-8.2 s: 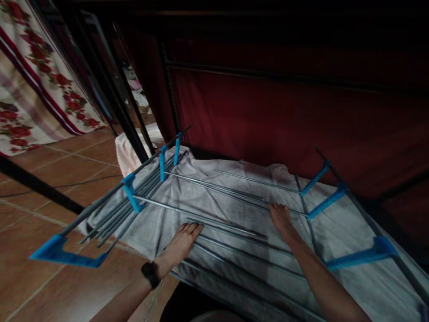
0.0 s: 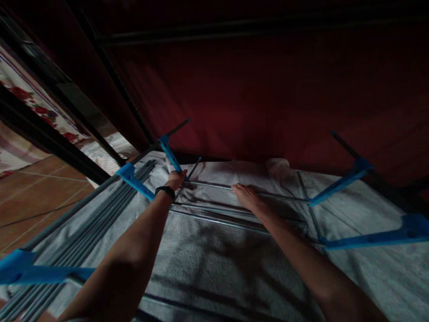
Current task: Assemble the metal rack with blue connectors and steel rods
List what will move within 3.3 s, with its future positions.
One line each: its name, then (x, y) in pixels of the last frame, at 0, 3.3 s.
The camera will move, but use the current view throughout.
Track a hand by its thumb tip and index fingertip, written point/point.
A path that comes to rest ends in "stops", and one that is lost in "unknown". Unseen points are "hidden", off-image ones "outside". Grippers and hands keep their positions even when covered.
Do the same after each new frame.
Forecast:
rack side frame with blue connectors: (135, 186) (104, 245)
steel rod: (247, 191) (260, 215)
steel rod: (241, 225) (253, 244)
left hand: (187, 171)/(185, 178) (194, 203)/(199, 199)
right hand: (235, 193)/(232, 194) (218, 239)/(209, 236)

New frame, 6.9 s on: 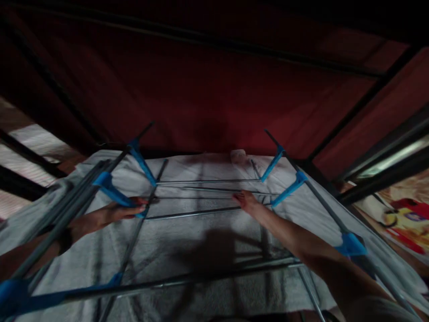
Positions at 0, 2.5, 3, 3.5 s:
rack side frame with blue connectors: (117, 197) (125, 209) (127, 204) (130, 197)
steel rod: (208, 211) (216, 206) (219, 208) (214, 206)
steel rod: (218, 190) (218, 190) (218, 190) (232, 190)
left hand: (136, 214)/(144, 207) (148, 220)/(147, 223) (150, 220)/(152, 216) (122, 184)/(123, 175)
right hand: (239, 191)/(239, 192) (193, 214)/(197, 218) (192, 214)/(196, 217) (222, 191)/(222, 188)

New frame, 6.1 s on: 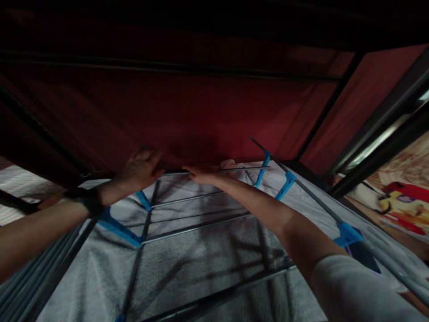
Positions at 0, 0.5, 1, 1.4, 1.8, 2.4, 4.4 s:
steel rod: (204, 172) (199, 172) (193, 171) (187, 169) (183, 169) stops
left hand: (163, 168)/(162, 153) (238, 171)/(237, 156) (269, 167)/(272, 166) (265, 160)/(263, 161) (263, 158)/(261, 160) (262, 160)/(261, 163) (226, 169)/(230, 166)
right hand: (190, 176)/(183, 170) (245, 158)/(237, 155) (263, 153)/(263, 156) (262, 154)/(262, 156) (261, 153)/(259, 155) (261, 153)/(259, 155) (256, 157)/(254, 151)

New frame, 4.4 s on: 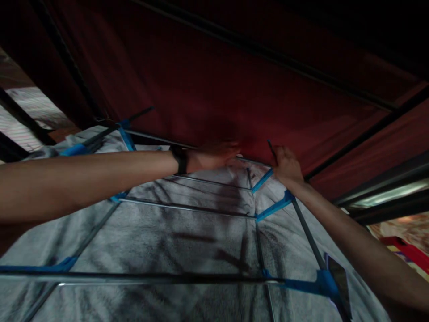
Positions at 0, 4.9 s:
left hand: (234, 162)/(239, 160) (214, 182)/(221, 181)
right hand: (269, 161)/(268, 154) (256, 186)/(257, 182)

